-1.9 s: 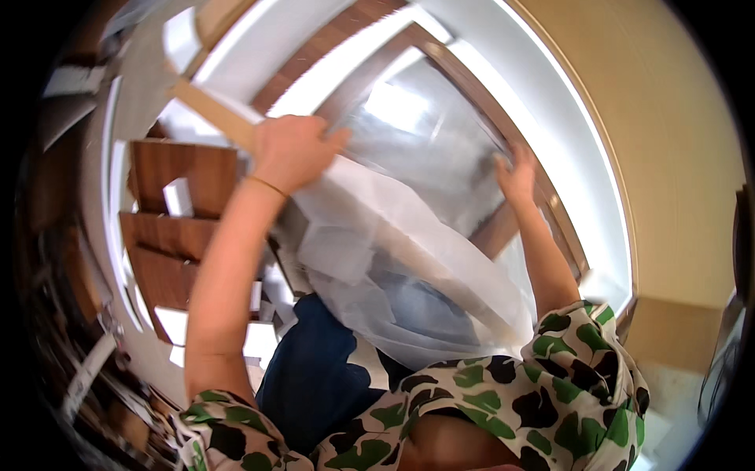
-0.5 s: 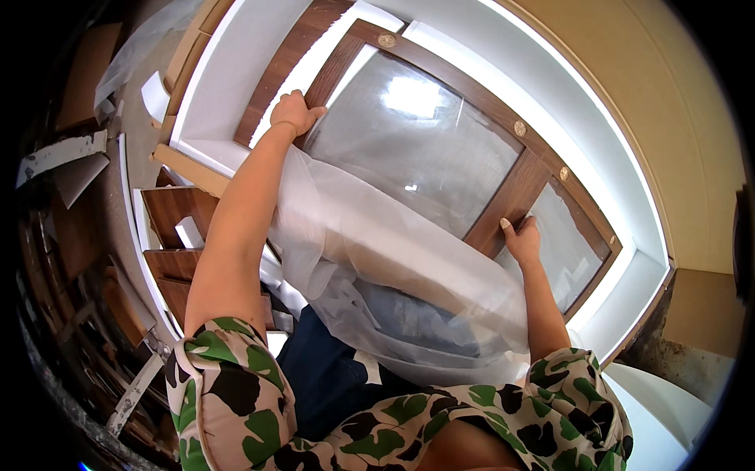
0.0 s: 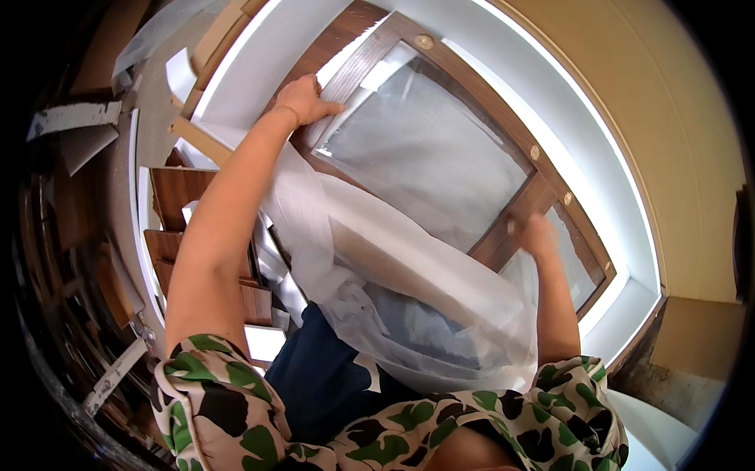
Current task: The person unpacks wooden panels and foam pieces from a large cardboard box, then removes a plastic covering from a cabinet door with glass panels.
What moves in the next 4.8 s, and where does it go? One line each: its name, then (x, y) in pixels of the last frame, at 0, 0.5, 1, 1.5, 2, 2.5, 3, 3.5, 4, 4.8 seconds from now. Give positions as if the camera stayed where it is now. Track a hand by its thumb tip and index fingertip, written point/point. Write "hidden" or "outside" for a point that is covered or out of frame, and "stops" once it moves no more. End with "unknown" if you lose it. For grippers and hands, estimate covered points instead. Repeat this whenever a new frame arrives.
wood-framed glass cabinet door: (419, 159) (419, 154) (430, 141) (492, 135) (659, 144) (664, 139) (655, 117) (530, 124) (437, 144) (459, 135)
white foam slab with a rough edge: (348, 59) (348, 59) (277, 56) (342, 150) (595, 380) (589, 394) (582, 348) (479, 174) (297, 114) (330, 89)
left hand: (338, 107)/(316, 92) (331, 69)/(332, 74) (252, 73)/(243, 62) (258, 204)/(298, 178) (441, 417)/(575, 326) (430, 425)/(571, 317) (428, 401)/(540, 288) (316, 247)/(398, 184) (248, 148)/(280, 127) (308, 125)/(303, 136)
right hand: (510, 225)/(525, 222) (348, 44)/(366, 43) (361, 32)/(376, 31) (486, 32)/(481, 39) (582, 87)/(574, 88) (596, 106)/(588, 104) (596, 112)/(588, 110) (541, 58)/(533, 55) (332, 45)/(357, 54) (328, 40)/(322, 45)

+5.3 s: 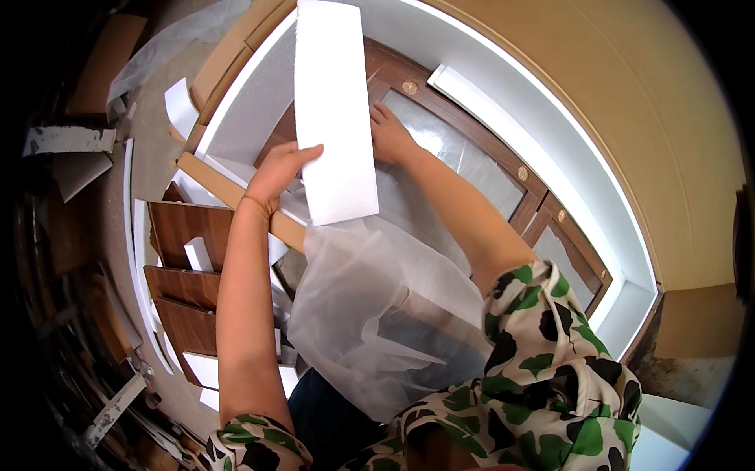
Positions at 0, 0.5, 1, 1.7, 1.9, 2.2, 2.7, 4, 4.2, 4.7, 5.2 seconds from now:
wood-framed glass cabinet door: (439, 171) (425, 188) stops
wood-framed glass cabinet door: (564, 261) (560, 279) (550, 278) (489, 289) (499, 274) (509, 269) (511, 279) (506, 272) (505, 274) (487, 263) (487, 260)
white foam slab with a rough edge: (335, 112) (303, 108) (394, 274) (280, 177) (326, 192) (356, 172) (401, 221) (382, 214) stops
short white foam strip: (606, 306) (606, 306) (606, 306) (606, 306) (606, 306) (606, 306) (606, 306) (606, 306) (606, 306) (606, 306) (578, 310)
left hand: (321, 147)/(318, 153) (277, 136)/(291, 136) (394, 353)/(373, 314) (313, 297)/(316, 274) (351, 305)/(353, 281) (352, 286)/(350, 271) (371, 244)/(369, 252) (357, 249)/(356, 253) (362, 245)/(358, 255) (367, 244)/(357, 260) (362, 244)/(353, 264)
right hand: (359, 137)/(352, 117) (544, 274)/(556, 258) (530, 300)/(547, 293) (497, 269)/(513, 261) (469, 241)/(480, 221) (533, 270)/(542, 265) (540, 329)/(555, 321) (538, 315)/(543, 320) (539, 313)/(543, 320) (531, 304)/(533, 309) (548, 327)/(556, 327)

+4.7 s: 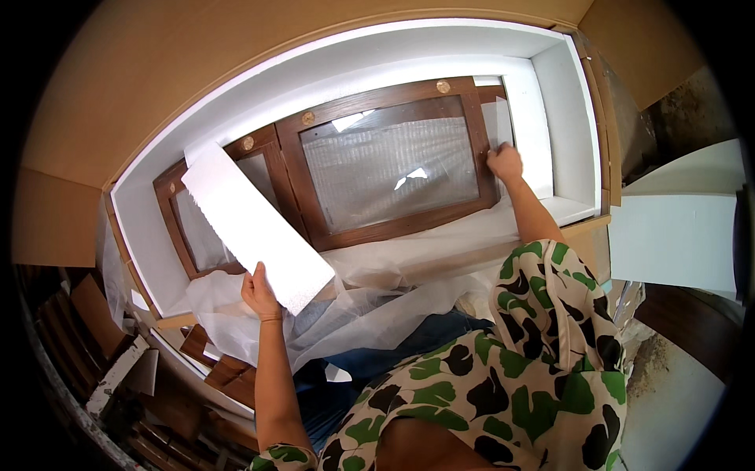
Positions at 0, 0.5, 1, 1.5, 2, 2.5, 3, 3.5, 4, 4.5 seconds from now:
short white foam strip: (530, 127) (534, 118) (560, 117) (532, 118) (534, 106) (534, 106) (535, 106) (537, 107) (538, 100) (532, 108)
right hand: (490, 152)/(500, 153) (533, 156)/(543, 149) (547, 155)/(556, 157) (520, 151)/(522, 125) (489, 89)/(496, 79) (483, 72)/(483, 69) (516, 115)/(524, 108) (504, 94)/(513, 93) (490, 69)/(497, 74) (513, 92)/(526, 95)

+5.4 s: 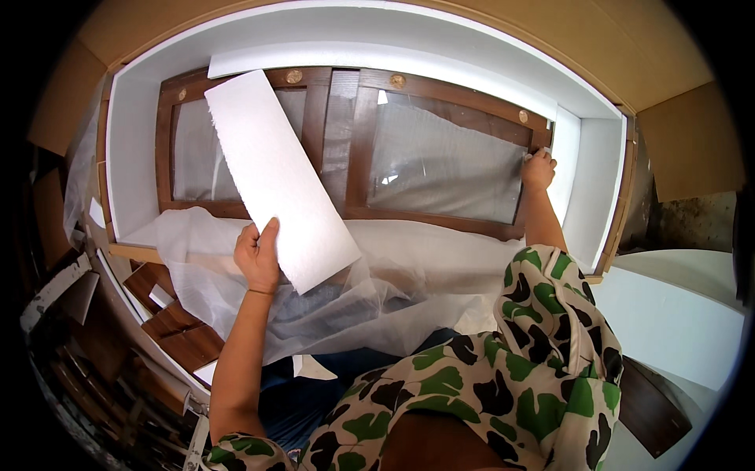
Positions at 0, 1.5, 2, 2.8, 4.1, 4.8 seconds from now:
wood-framed glass cabinet door: (448, 155) (430, 150) stops
white foam slab with a rough edge: (276, 180) (113, 350) (113, 335) (286, 172) (168, 155) (159, 155)
left hand: (272, 223)/(272, 230) (117, 377)/(116, 347) (137, 350)/(140, 328) (230, 313)/(223, 287) (301, 405)/(297, 383) (260, 413)/(253, 379)
right hand: (531, 157)/(542, 151) (346, 160)/(344, 154) (272, 253)/(246, 239) (314, 165)/(307, 162) (178, 161)/(189, 158) (330, 145)/(322, 123)

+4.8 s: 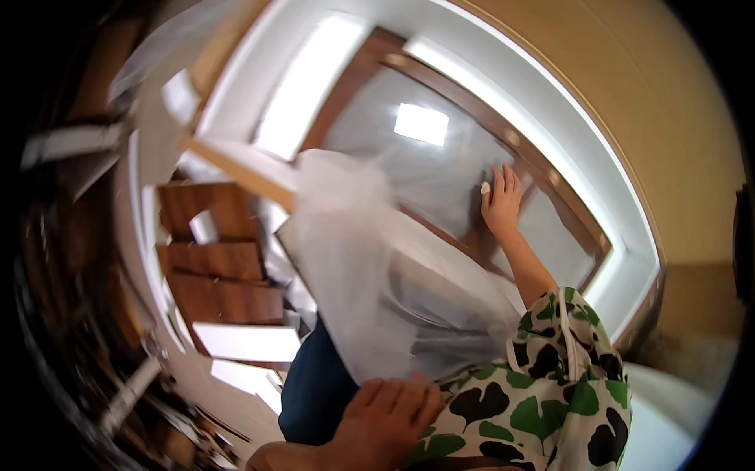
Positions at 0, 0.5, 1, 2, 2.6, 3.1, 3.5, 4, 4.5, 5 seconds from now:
translucent white wrapping sheet: (389, 277) (389, 277) (389, 277) (389, 277) (389, 277) (407, 262) (362, 280) (404, 291) (507, 174) (459, 168)
left hand: (423, 424)/(436, 386) (374, 315)/(363, 274) (317, 330)/(308, 321) (409, 331)/(401, 319) (454, 368)/(453, 350) (301, 259)/(288, 234) (222, 232)/(217, 219) (280, 236)/(285, 227) outside (370, 111)/(379, 77)
right hand: (482, 187)/(490, 167) (501, 240)/(517, 222) (496, 230)/(509, 212) (505, 216)/(504, 198) (514, 264)/(508, 256) (462, 312)/(446, 299) (504, 367)/(514, 316) (509, 387)/(513, 369) (685, 184)/(682, 184) (574, 198)/(586, 180)

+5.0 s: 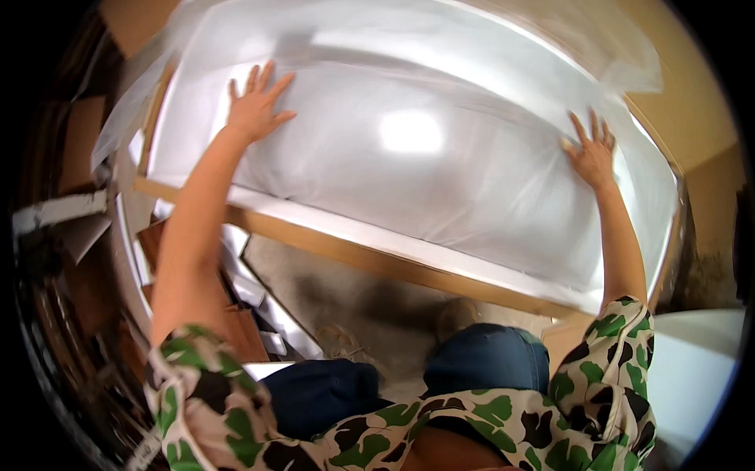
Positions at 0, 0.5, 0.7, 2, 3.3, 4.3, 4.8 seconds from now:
translucent white wrapping sheet: (413, 147) (383, 144) (383, 144) (383, 144) (383, 144) hidden hidden
left hand: (290, 112)/(289, 74) (227, 192)/(225, 179) (235, 327)/(234, 315) (300, 450)/(294, 446) outside outside outside
right hand: (564, 146)/(571, 119) (510, 153)/(505, 126) (450, 141)/(438, 112) (363, 104)/(366, 83) outside/(320, 462) outside outside

